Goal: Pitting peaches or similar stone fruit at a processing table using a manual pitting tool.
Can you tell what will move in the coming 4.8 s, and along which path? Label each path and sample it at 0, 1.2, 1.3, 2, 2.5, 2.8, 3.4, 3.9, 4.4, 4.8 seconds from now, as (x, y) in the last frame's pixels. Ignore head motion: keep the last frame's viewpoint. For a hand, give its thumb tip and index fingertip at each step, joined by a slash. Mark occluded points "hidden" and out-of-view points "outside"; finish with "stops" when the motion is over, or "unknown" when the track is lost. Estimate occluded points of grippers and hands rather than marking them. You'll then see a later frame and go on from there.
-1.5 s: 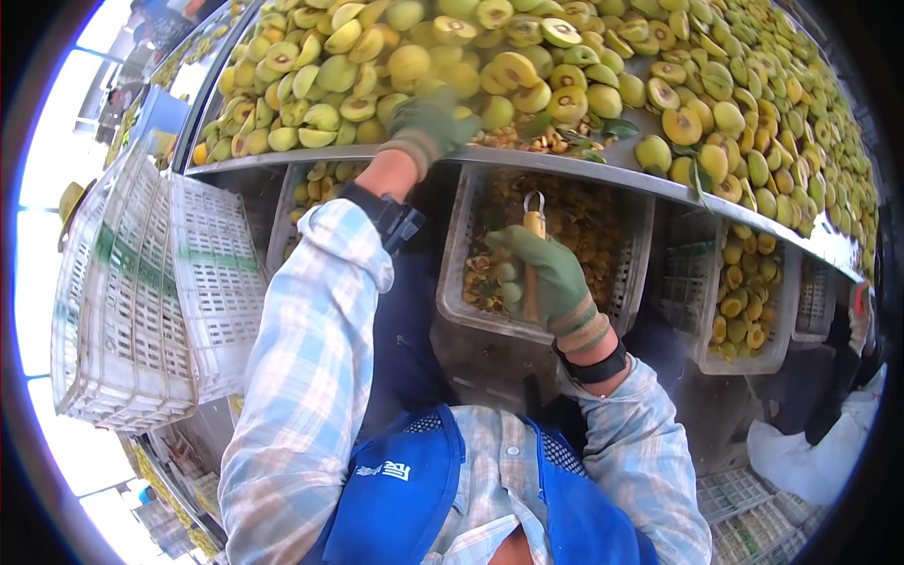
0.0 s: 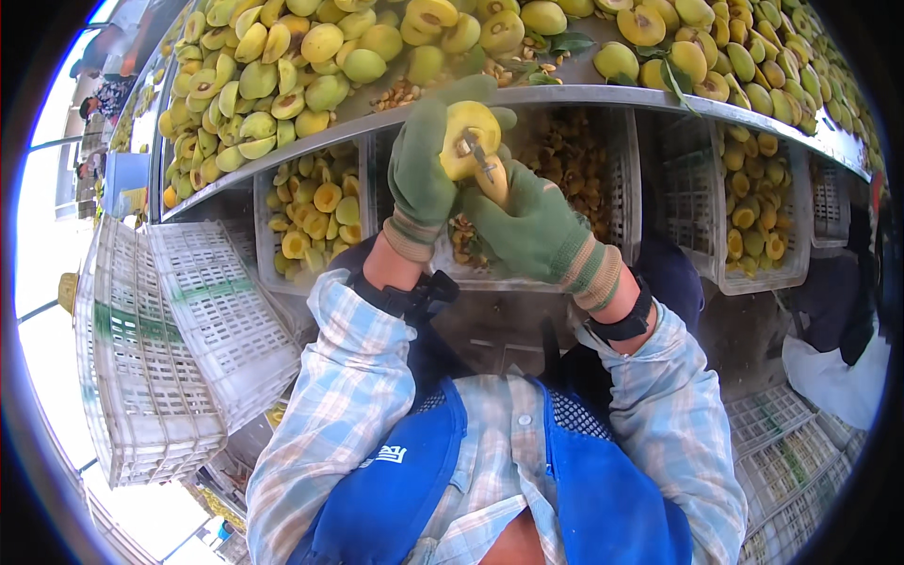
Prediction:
wooden-handled pitting tool: (493, 178) (494, 183) (495, 181) (510, 179) (492, 191) (492, 193) (501, 180) (507, 173) (534, 145) (549, 133)
yellow peach half: (468, 137) (491, 138) (492, 138) (320, 196) hidden hidden hidden hidden hidden hidden
pale green peach half: hidden hidden hidden hidden hidden hidden (388, 93) (417, 85) (447, 78) (478, 99)
left hand: (421, 100)/(475, 85) (463, 109)/(494, 96) (465, 110)/(494, 95) (296, 190)/(306, 170) (296, 261)/(286, 257) (278, 198)/(268, 187) (361, 86)/(360, 74) (431, 84)/(410, 73) (463, 87)/(433, 61) (481, 112)/(471, 53)
right hand: (468, 198)/(470, 185) (485, 201)/(467, 244) (489, 198)/(466, 240) (493, 174)/(465, 197) (476, 187)/(463, 207) (480, 190)/(460, 210) (486, 179)/(460, 198) (485, 177)/(464, 196) (515, 142)/(483, 160) (518, 141)/(503, 148)

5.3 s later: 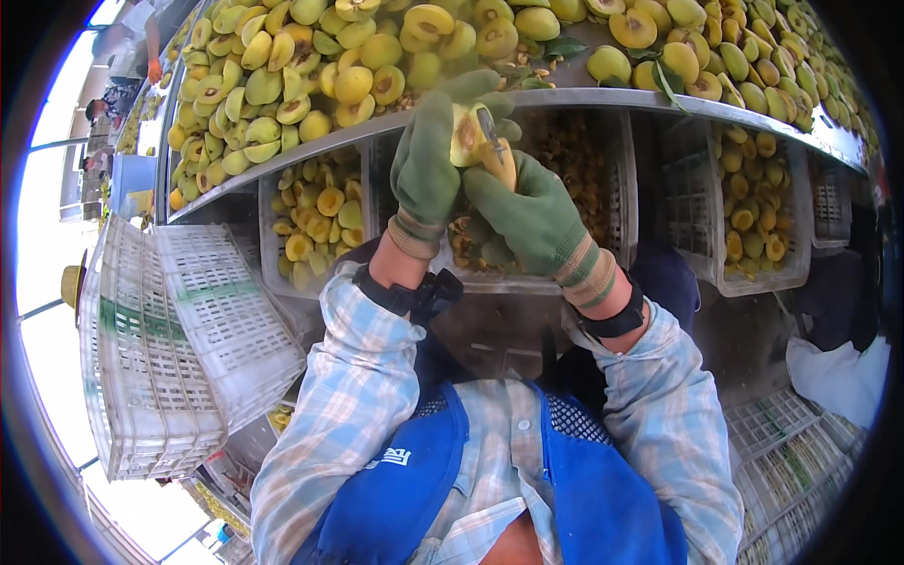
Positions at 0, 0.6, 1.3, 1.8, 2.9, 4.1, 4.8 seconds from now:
wooden-handled pitting tool: (501, 165) (488, 182) (486, 186) (504, 172) (499, 199) (655, 163) (512, 174)
pale green peach half: (470, 136) (465, 151) (466, 151) (429, 137) hidden hidden hidden
yellow peach half: (353, 83) (353, 83) (353, 83) (353, 83) (353, 83) (597, 125) (484, 134)
left hand: (424, 93)/(477, 79) (452, 115)/(489, 111) (449, 106)/(499, 118) (397, 103)/(435, 81) (320, 166)/(313, 150) (553, 106)/(578, 106) (458, 99)/(504, 102)
right hand: (473, 177)/(468, 174) (462, 197)/(464, 199) (464, 214)/(467, 231) (511, 184)/(467, 214) (472, 214)/(476, 218) (626, 162)/(623, 155) (484, 196)/(487, 193)

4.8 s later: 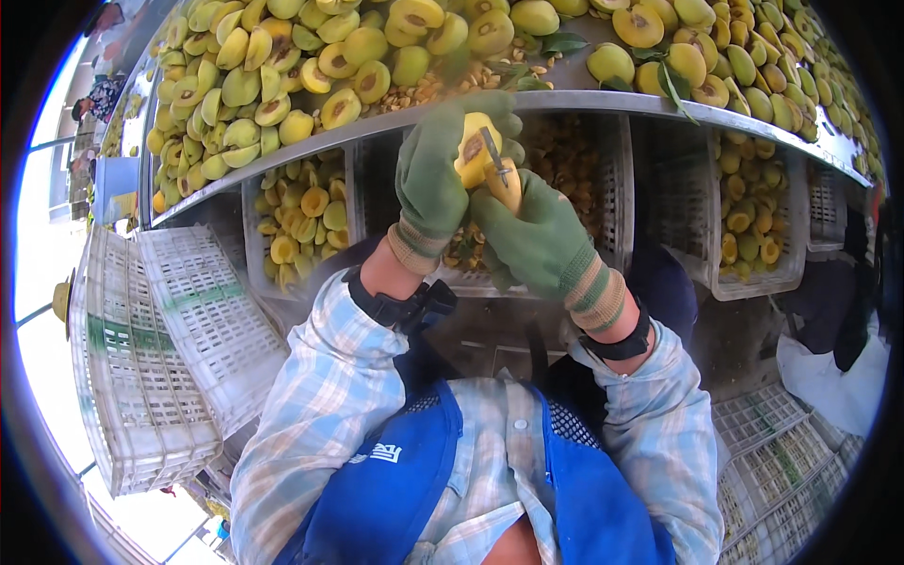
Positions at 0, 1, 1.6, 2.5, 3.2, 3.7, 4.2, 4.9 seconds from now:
wooden-handled pitting tool: (504, 184) (501, 190) (503, 191) (484, 203) (485, 172) (522, 141) (487, 174) (484, 181)
yellow peach half: (476, 147) (491, 153) (366, 175) hidden hidden hidden hidden hidden
yellow peach half: (340, 109) (340, 109) (340, 109) (340, 109) (353, 91) (460, 134) (453, 138) (451, 146)
left hand: (446, 105)/(497, 104) (472, 105)/(506, 100) (354, 118)/(378, 96) (285, 243)/(278, 236) (388, 91)/(370, 66) (424, 100)/(470, 89) (414, 105)/(454, 80) (415, 107)/(453, 87)
right hand: (474, 208)/(477, 203) (493, 210)/(469, 250) (487, 209)/(472, 229) (461, 217)/(481, 212) (457, 194)/(457, 190) (486, 139)/(480, 140) (456, 180)/(461, 187) (457, 189)/(455, 191)

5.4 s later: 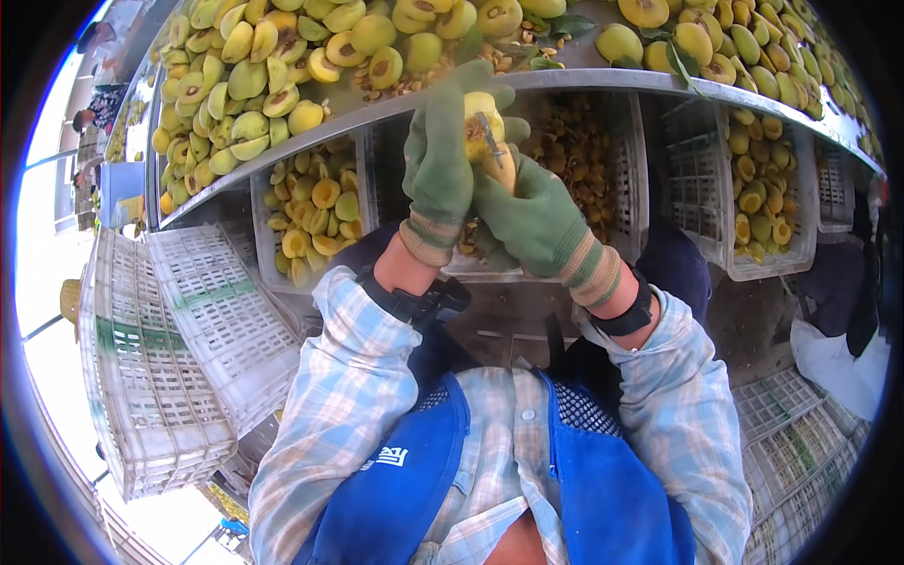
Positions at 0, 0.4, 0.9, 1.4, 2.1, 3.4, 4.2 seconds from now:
wooden-handled pitting tool: (499, 167) (490, 173) (539, 144) (496, 199) (476, 205) (533, 123) (507, 154)
yellow peach half: (480, 124) (478, 132) (468, 124) (288, 235) hidden hidden hidden
yellow-green peach half: (384, 66) (384, 66) (384, 66) (384, 66) (384, 66) (483, 122) (467, 131)
left hand: (442, 84)/(481, 72) (452, 91)/(481, 80) (499, 123)/(472, 73) (274, 223)/(277, 208) (344, 218)/(307, 200) (488, 159)/(470, 33) (421, 84)/(489, 76)
right hand: (471, 174)/(464, 174) (468, 189)/(469, 201) (528, 161)/(503, 202) (476, 214)/(492, 231) (458, 219)/(476, 234) (503, 126)/(488, 142) (476, 169)/(477, 166)

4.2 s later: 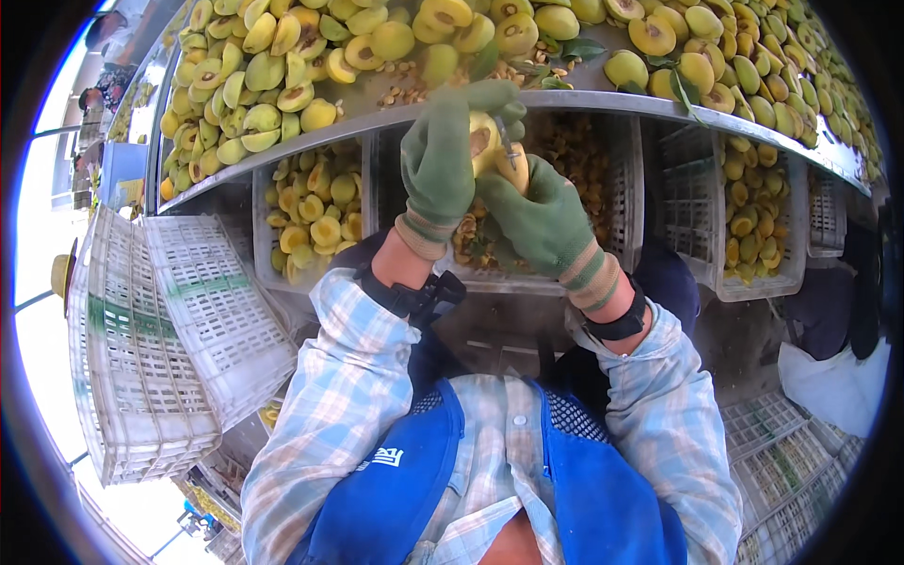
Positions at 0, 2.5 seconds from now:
wooden-handled pitting tool: (514, 168) (505, 189)
left hand: (443, 94)/(504, 93) (506, 136)/(517, 122)
right hand: (485, 180)/(484, 177) (496, 204)/(472, 238)

